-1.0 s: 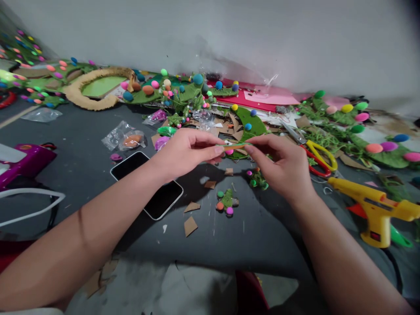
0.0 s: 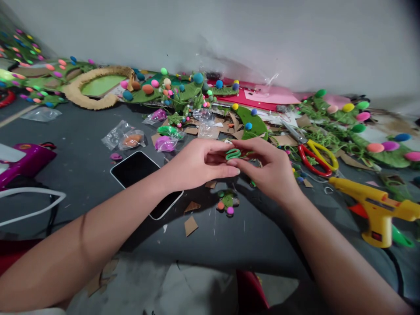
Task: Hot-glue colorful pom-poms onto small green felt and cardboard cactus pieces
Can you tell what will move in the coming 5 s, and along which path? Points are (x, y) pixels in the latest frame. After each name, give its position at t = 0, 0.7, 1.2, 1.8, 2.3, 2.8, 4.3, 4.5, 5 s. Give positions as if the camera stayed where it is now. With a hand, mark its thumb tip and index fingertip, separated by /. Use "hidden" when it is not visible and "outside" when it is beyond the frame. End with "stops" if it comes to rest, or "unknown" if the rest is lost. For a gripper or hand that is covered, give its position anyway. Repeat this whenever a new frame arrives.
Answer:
green modeling clay: (233, 155) (230, 153) (235, 146) (235, 145) (230, 155) (227, 160) (231, 163) (228, 166) (235, 152)
left hand: (239, 172)/(246, 153) (242, 170)/(241, 158) (235, 164)/(232, 138) (234, 161)/(232, 144) (235, 164)/(234, 138) (235, 170)/(237, 137) (243, 177)/(240, 140) (241, 176)/(238, 141) (232, 172)/(233, 134)
right hand: (233, 160)/(233, 144) (231, 157)/(231, 147) (246, 144)/(251, 135) (248, 143)/(250, 141) (239, 151)/(242, 152) (229, 161)/(230, 156) (233, 168)/(237, 157) (232, 171)/(226, 163) (245, 149)/(246, 145)

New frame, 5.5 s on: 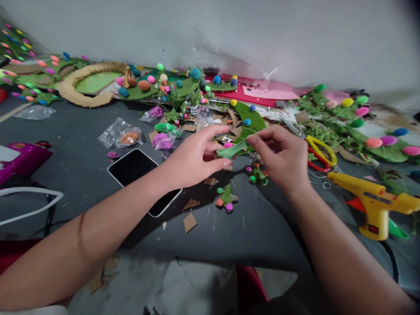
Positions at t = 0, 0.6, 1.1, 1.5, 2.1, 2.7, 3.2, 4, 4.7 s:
green modeling clay: (232, 150) (231, 151) (228, 156) (231, 147) (234, 157) (228, 160) (233, 146) (233, 140) (233, 149)
left hand: (234, 165)/(232, 130) (233, 164)/(231, 127) (238, 162)/(233, 134) (227, 159)/(230, 133) (233, 154)/(229, 132) (241, 170)/(234, 133) (232, 165)/(232, 128) (225, 152)/(227, 126) (228, 152)/(228, 131)
right hand: (247, 140)/(250, 142) (241, 144)/(244, 147) (228, 163)/(225, 154) (245, 144)/(248, 144) (233, 159)/(232, 159) (227, 167)/(223, 147) (240, 152)/(239, 143) (249, 143)/(244, 134) (240, 150)/(238, 149)

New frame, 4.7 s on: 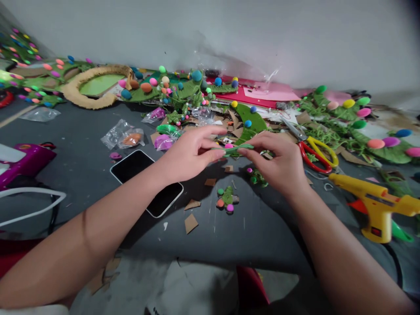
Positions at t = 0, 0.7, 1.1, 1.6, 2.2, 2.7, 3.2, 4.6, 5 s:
green modeling clay: (234, 150) (245, 144) (235, 150) (237, 141) (235, 147) (233, 154) (236, 150) (238, 141) (231, 153)
left hand: (229, 153)/(229, 133) (215, 118)/(234, 133) (237, 155)/(237, 147) (231, 150)/(232, 141) (237, 156)/(234, 148) (241, 166)/(238, 132) (240, 163)/(235, 133) (228, 148)/(228, 129) (239, 160)/(234, 134)
right hand: (241, 151)/(238, 150) (239, 151)/(239, 140) (228, 169)/(229, 140) (248, 142)/(249, 140) (240, 149)/(237, 146) (234, 158)/(228, 149) (237, 158)/(238, 134) (249, 144)/(250, 142) (235, 156)/(230, 151)

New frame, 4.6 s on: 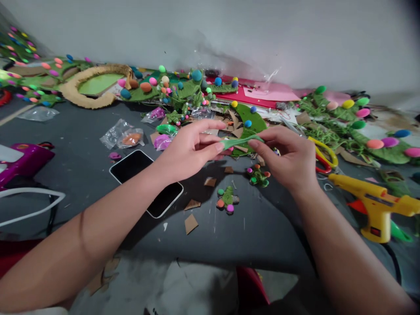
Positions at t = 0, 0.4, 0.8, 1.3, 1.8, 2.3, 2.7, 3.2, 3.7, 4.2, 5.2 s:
green modeling clay: (238, 142) (231, 153) (236, 148) (239, 143) (239, 142) (239, 141) (236, 148) (228, 147) (232, 149) (233, 155) (256, 129)
left hand: (228, 148)/(228, 129) (239, 161)/(233, 134) (238, 166)/(236, 131) (238, 160)/(232, 130) (238, 154)/(233, 132) (237, 155)/(232, 134) (235, 155)/(230, 141) (235, 155)/(232, 139) (234, 172)/(242, 134) (234, 142)/(240, 135) (223, 106)/(239, 123)
right hand: (249, 144)/(250, 142) (235, 156)/(230, 152) (238, 153)/(238, 135) (245, 148)/(247, 133) (247, 146)/(251, 130) (249, 144)/(253, 134) (245, 146)/(244, 146) (236, 155)/(230, 147) (224, 159)/(236, 140) (227, 165)/(225, 148) (254, 137)/(245, 144)

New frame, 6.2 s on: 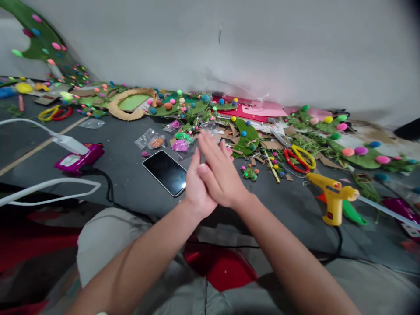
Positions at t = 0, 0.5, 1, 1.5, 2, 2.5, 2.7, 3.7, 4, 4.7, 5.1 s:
green modeling clay: hidden hidden (239, 186) (237, 185) (235, 185) (237, 183) (236, 182) (228, 188) (234, 180) (234, 176) (233, 174)
left hand: (199, 144)/(224, 141) (216, 161)/(226, 157) (230, 168)/(244, 177) (242, 193)/(244, 192) (237, 192)/(238, 182) (234, 181)/(233, 188) (231, 178)/(228, 184) (216, 186)/(216, 185) (215, 179)/(216, 180) (218, 175)/(219, 177) (220, 173)/(223, 171)
right hand: (197, 175)/(193, 145) (211, 164)/(209, 141) (241, 196)/(235, 181) (241, 197)/(236, 189) (243, 189)/(236, 178) (244, 186)/(242, 191) (246, 185)/(245, 186) (244, 197)/(248, 197) (251, 186)/(247, 180) (247, 184)/(246, 187) (244, 184)/(244, 180)

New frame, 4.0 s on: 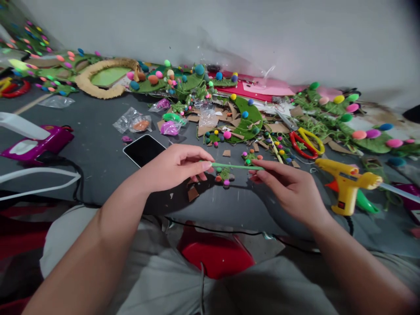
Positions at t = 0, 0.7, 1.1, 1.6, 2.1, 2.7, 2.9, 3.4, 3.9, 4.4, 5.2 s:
left hand: (214, 166)/(214, 167) (217, 160)/(219, 163) (220, 157)/(223, 155) (222, 159)/(220, 161) (220, 157)/(225, 152) (227, 178)/(230, 164) (228, 177)/(230, 162) (231, 179)/(232, 168) (231, 179)/(230, 170) (229, 176)/(231, 161) (226, 163)/(222, 168)
right hand: (257, 173)/(252, 166) (254, 171)/(251, 174) (250, 171)/(248, 166) (250, 171)/(245, 167) (251, 170)/(243, 168) (243, 175)/(240, 170) (240, 175)/(240, 166) (239, 174)/(238, 165) (253, 162)/(248, 158) (246, 165)/(241, 160) (246, 166)/(237, 164)

